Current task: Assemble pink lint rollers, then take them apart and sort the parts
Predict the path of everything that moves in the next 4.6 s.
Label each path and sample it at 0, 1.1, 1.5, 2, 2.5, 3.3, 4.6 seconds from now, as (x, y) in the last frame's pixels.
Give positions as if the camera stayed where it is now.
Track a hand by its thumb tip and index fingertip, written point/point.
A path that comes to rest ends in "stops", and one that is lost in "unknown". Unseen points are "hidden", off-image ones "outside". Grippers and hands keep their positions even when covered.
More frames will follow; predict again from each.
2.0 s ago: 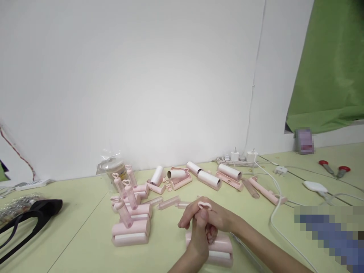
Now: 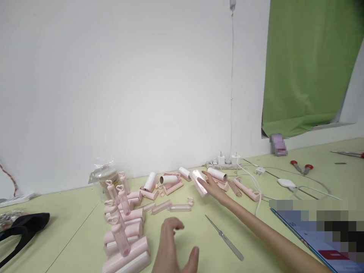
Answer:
white adhesive roll: (199, 180) (213, 218) (220, 215) (222, 213) (218, 229) (215, 255) (187, 219)
translucent roller cover: (197, 186) (211, 214) (194, 199) (195, 226) (196, 223) stops
round pink end cap: hidden hidden (217, 216) (216, 224) (208, 235) (197, 225) hidden
round pink end cap: hidden hidden hidden (198, 205) (198, 205) (198, 205) (200, 190)
left hand: (196, 233)/(186, 222) (209, 192)/(202, 200) (190, 185)/(186, 186) (191, 237)/(182, 214) (208, 246)/(207, 228) (193, 222)/(199, 219) (176, 210)/(180, 207)
right hand: (199, 178)/(199, 176) (215, 203)/(206, 212) (216, 204)/(212, 205) (215, 209)/(213, 208) (213, 217)/(205, 219) (204, 259)/(196, 232) (197, 187)/(197, 187)

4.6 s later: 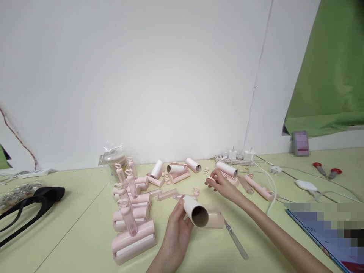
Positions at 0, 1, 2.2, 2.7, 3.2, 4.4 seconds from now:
white adhesive roll: (195, 210) (187, 201) (182, 223) (181, 213) (199, 201) (198, 225)
round pink end cap: (210, 183) hidden (182, 245) (186, 230) (206, 216) hidden
pink roller frame: (180, 177) (180, 177) hidden (196, 176) (219, 207) (207, 235)
left hand: (185, 200)/(189, 198) (182, 194)/(187, 196) (175, 201)/(183, 205) (175, 194)/(180, 197) (194, 181)/(195, 183) (211, 247)/(202, 206)
right hand: (207, 180)/(206, 180) (192, 229)/(175, 220) (169, 182)/(169, 177) (198, 158)/(190, 164) (202, 174)/(195, 176) (215, 228)/(204, 219)

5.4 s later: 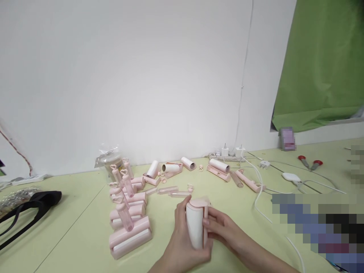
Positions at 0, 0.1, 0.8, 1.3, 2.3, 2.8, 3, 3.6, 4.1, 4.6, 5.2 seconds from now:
white adhesive roll: (195, 225) (201, 222) (189, 227) (196, 227) (196, 227) (197, 230) (197, 228) stops
translucent roller cover: (204, 202) (204, 202) (191, 231) (194, 231) (194, 231) (196, 234) (196, 233) (195, 233) (196, 231) (194, 231) (194, 228)
pink roller frame: (205, 221) (211, 219) (189, 218) (195, 217) (195, 219) (196, 221) (196, 220) (197, 219) (199, 219) (199, 219) (196, 219)
translucent pink handle tube: (180, 195) (180, 195) (180, 195) (180, 195) (190, 203) (192, 206) (193, 203) (193, 203) (195, 207) stops
pink heart-loop cap: (190, 187) (190, 187) (190, 187) (190, 187) (190, 187) (190, 187) (190, 187) (200, 172) (192, 188) stops
left hand: (205, 236)/(185, 195) (202, 233)/(182, 191) (184, 234)/(175, 205) (184, 234)/(178, 207) (183, 233)/(178, 208) (183, 237)/(179, 209) (184, 238)/(180, 209) (196, 207)/(189, 184) (201, 203)/(199, 200) (207, 208)/(203, 199) (186, 188)/(196, 198)
right hand: (204, 219)/(193, 209) (206, 204)/(198, 196) (187, 225)/(177, 212) (180, 194)/(181, 189) (192, 202)/(192, 204) (188, 205)/(187, 200) (183, 184)/(184, 186) (193, 176)/(192, 178) (187, 188)/(192, 198) (188, 190)/(188, 201) (187, 188)/(176, 189)

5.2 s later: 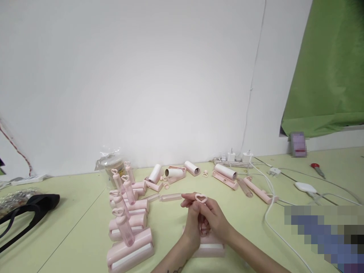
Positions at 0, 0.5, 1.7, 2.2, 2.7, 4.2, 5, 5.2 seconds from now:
white adhesive roll: (208, 246) (208, 245) (199, 245) (205, 187) hidden hidden (198, 180) (201, 180)
translucent roller cover: (207, 253) (206, 250) (204, 257) (202, 189) (202, 189) (203, 181) (197, 183) (201, 183)
pink roller frame: (208, 238) (206, 238) (196, 236) (204, 179) (204, 179) (203, 175) (198, 175) (201, 175)
translucent pink handle tube: (203, 221) (203, 222) (196, 217) (203, 169) (203, 169) (203, 169) (201, 164) (200, 164)
pink heart-loop cap: (201, 199) (200, 199) (195, 199) (203, 158) hidden hidden (200, 153) (200, 153)
white adhesive roll: (226, 171) (226, 171) (226, 171) (223, 171) (221, 170) (192, 224) (192, 226) (193, 227)
left hand: (194, 199)/(204, 209) (200, 198)/(203, 212) (196, 234)/(179, 207) (199, 254)/(196, 233) unknown
right hand: (195, 200)/(183, 199) (196, 203)/(190, 213) (211, 241)/(200, 226) (211, 171)/(211, 167) (218, 167)/(220, 163) (202, 171)/(201, 167) (200, 175)/(199, 170) (200, 179)/(199, 170)

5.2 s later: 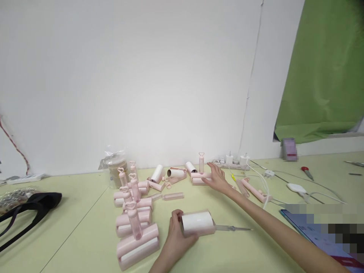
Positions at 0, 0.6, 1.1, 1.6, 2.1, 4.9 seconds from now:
white adhesive roll: (197, 222) (225, 221) (230, 208) (228, 216) (222, 230) (197, 238)
translucent roller cover: (202, 231) (219, 216) (202, 198) (198, 207) (204, 204) (204, 204)
round pink end cap: hidden hidden (214, 208) (212, 216) (202, 228) hidden
round pink end cap: hidden hidden (216, 218) (220, 234) (208, 245) (196, 258)
pink roller frame: (226, 183) (226, 183) (226, 183) (226, 183) (226, 183) (234, 169)
left hand: (194, 236)/(183, 214) (215, 188)/(207, 198) (190, 179)/(187, 182) (194, 212)/(184, 199) (203, 225)/(200, 221) (189, 217)/(195, 225)
right hand: (201, 180)/(200, 172) (217, 199)/(207, 210) (220, 196)/(211, 201) (216, 207)/(208, 211) (206, 217)/(201, 227) (231, 170)/(227, 175)

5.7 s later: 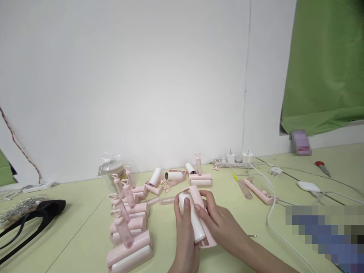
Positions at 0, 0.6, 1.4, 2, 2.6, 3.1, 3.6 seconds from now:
white adhesive roll: (192, 218) (190, 236) outside (192, 233) (194, 215) (193, 221) (198, 224)
translucent roller cover: (192, 211) (192, 211) (192, 211) (192, 211) (197, 224) (194, 229) (196, 230)
pink roller frame: (203, 217) (202, 239) outside (202, 232) (191, 207) (192, 212) (197, 215)
left hand: (188, 198)/(181, 192) (207, 265)/(191, 214) outside/(225, 263) (207, 249)/(184, 207) (193, 224)/(179, 198) (195, 227)/(182, 200) (196, 229)/(192, 211)
right hand: (197, 204)/(195, 200) (198, 221)/(200, 221) (234, 270)/outside (204, 233)/(199, 226) (189, 206)/(186, 202) (191, 213)/(190, 212) (172, 192)/(172, 190)

